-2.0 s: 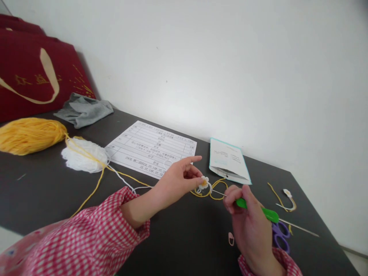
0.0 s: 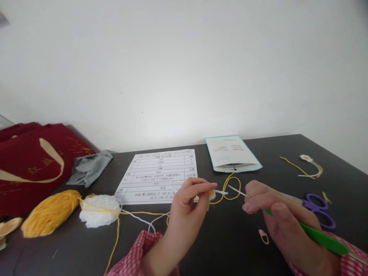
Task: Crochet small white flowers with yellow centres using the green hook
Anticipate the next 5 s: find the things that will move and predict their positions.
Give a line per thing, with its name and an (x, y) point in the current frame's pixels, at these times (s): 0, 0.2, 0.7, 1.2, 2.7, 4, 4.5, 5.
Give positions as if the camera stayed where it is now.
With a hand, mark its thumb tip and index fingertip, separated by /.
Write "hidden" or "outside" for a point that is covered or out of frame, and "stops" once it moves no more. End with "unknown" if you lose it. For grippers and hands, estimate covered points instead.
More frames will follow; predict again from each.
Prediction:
green crochet hook: (311, 232) (299, 231) (301, 233) (288, 230) (263, 217) (254, 208) (254, 209) (257, 205)
small white crochet flower with yellow centre: (211, 195) (211, 195) (211, 192) (211, 192) (220, 201) (222, 195) (220, 195) (217, 197)
left hand: (208, 191)/(221, 189) (206, 192)/(221, 188) (203, 192)/(221, 186) (204, 192)/(221, 188) (220, 197)/(221, 202) (219, 199)/(222, 200) (220, 198)/(222, 199) (218, 191)/(215, 197)
right hand: (273, 202)/(248, 213) (262, 206)/(244, 223) (261, 204)/(245, 222) (248, 200)/(237, 215) (226, 201)/(225, 204) (222, 197)/(222, 204) (223, 198)/(222, 204) (228, 191)/(225, 197)

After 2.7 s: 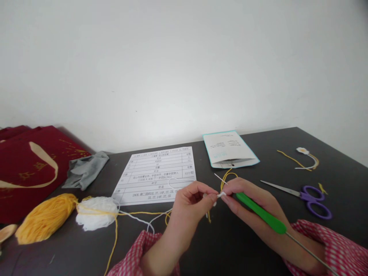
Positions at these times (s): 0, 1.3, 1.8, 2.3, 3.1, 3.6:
green crochet hook: (260, 212) (251, 204) (252, 204) (255, 200) (258, 220) (249, 216)
small white crochet flower with yellow centre: (217, 198) (219, 192) (218, 192) (215, 194) (211, 194) (211, 193)
left hand: (217, 194)/(219, 199) (217, 195)/(219, 196) (218, 195)/(219, 196) (215, 188)/(212, 194) (214, 189)/(212, 194) (217, 188)/(212, 191)
right hand: (224, 198)/(223, 201) (219, 194)/(219, 201) (220, 195)/(220, 200) (225, 188)/(223, 193) (226, 195)/(223, 209) (224, 188)/(223, 198)

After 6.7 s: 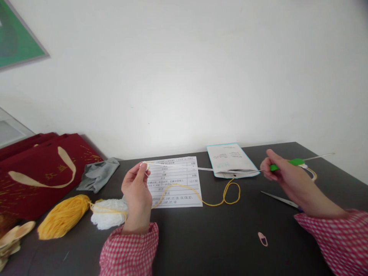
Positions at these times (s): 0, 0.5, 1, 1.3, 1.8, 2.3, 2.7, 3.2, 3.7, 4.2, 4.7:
green crochet hook: (287, 164) (291, 164) (255, 189) (244, 208) (242, 208) (239, 206) (238, 204) (232, 200) (239, 190) (228, 201) (244, 191)
small white crochet flower with yellow centre: hidden (164, 167) (221, 218) (226, 217) (223, 213) (220, 211) (215, 208) (178, 187) (186, 178) (207, 189) (186, 179)
white yarn ball: (109, 214) (109, 214) (146, 204) stops
right hand: (259, 153)/(253, 150) (272, 147)/(267, 154) (230, 184)/(222, 182) (218, 216)/(209, 203) (216, 224)/(217, 215) (217, 226)/(223, 223) (219, 215)/(225, 218) (221, 212)/(225, 212) (223, 190)/(225, 187) (206, 204)/(213, 204) (228, 184)/(229, 190)

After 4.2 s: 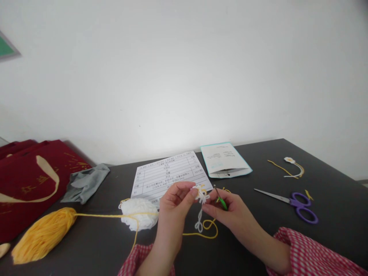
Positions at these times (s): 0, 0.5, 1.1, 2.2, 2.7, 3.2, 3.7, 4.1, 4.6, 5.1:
green crochet hook: (223, 203) (237, 192) (248, 181) (232, 199) (235, 181) (241, 171) (245, 180) (240, 178) (245, 192) (248, 197)
small white crochet flower with yellow centre: (201, 192) (180, 183) (165, 178) (199, 200) (185, 194) (171, 186) (193, 188) (187, 189) (173, 181) (184, 193)
left hand: (198, 188)/(194, 186) (183, 180)/(180, 177) (167, 173)/(162, 169) (200, 196)/(196, 187) (185, 189)/(181, 177) (174, 184)/(169, 172) (189, 184)/(185, 177) (187, 185)/(182, 177) (170, 177)/(166, 171) (185, 184)/(180, 175)
right hand: (201, 208)/(208, 207) (222, 186)/(224, 192) (231, 171)/(236, 182) (210, 205)/(210, 219) (214, 185)/(211, 180) (225, 169)/(224, 163) (232, 180)/(224, 175) (224, 174)/(226, 176) (243, 194)/(237, 189) (244, 197)/(241, 191)

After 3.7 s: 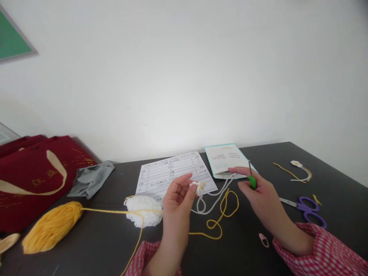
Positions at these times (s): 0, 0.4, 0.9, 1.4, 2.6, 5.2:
green crochet hook: (252, 181) (246, 179) (250, 193) (254, 198) (257, 203) (257, 203)
small white crochet flower with yellow centre: (199, 187) (193, 188) (180, 180) (190, 192) (203, 194) (201, 196)
left hand: (196, 183)/(191, 176) (193, 184)/(188, 176) (177, 175)/(172, 169) (192, 182)/(187, 173) (205, 189)/(199, 178) (203, 193)/(200, 180)
right hand: (238, 181)/(230, 176) (229, 175)/(231, 177) (248, 195)/(242, 191) (249, 199)/(246, 192) (258, 205)/(264, 219) unknown

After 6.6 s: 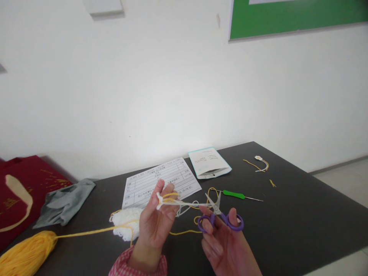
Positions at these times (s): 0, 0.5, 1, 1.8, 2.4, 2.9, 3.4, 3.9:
small white crochet flower with yellow centre: (160, 200) (160, 196) (187, 196) (188, 206) (117, 228) outside hidden (180, 205)
purple-handled scissors: (217, 211) (228, 207) (261, 186) (257, 185) (261, 191) stops
left hand: (160, 197)/(160, 185) (161, 192)/(161, 182) (188, 192)/(185, 182) (182, 196)/(188, 187) (110, 229)/(111, 197) outside outside (186, 201)/(177, 182)
right hand: (227, 208)/(203, 210) (236, 205)/(217, 208) (255, 183)/(253, 179) (252, 185)/(249, 181) outside/(153, 250) (197, 210)/(195, 222) (210, 183)/(208, 190) (204, 192)/(197, 189)

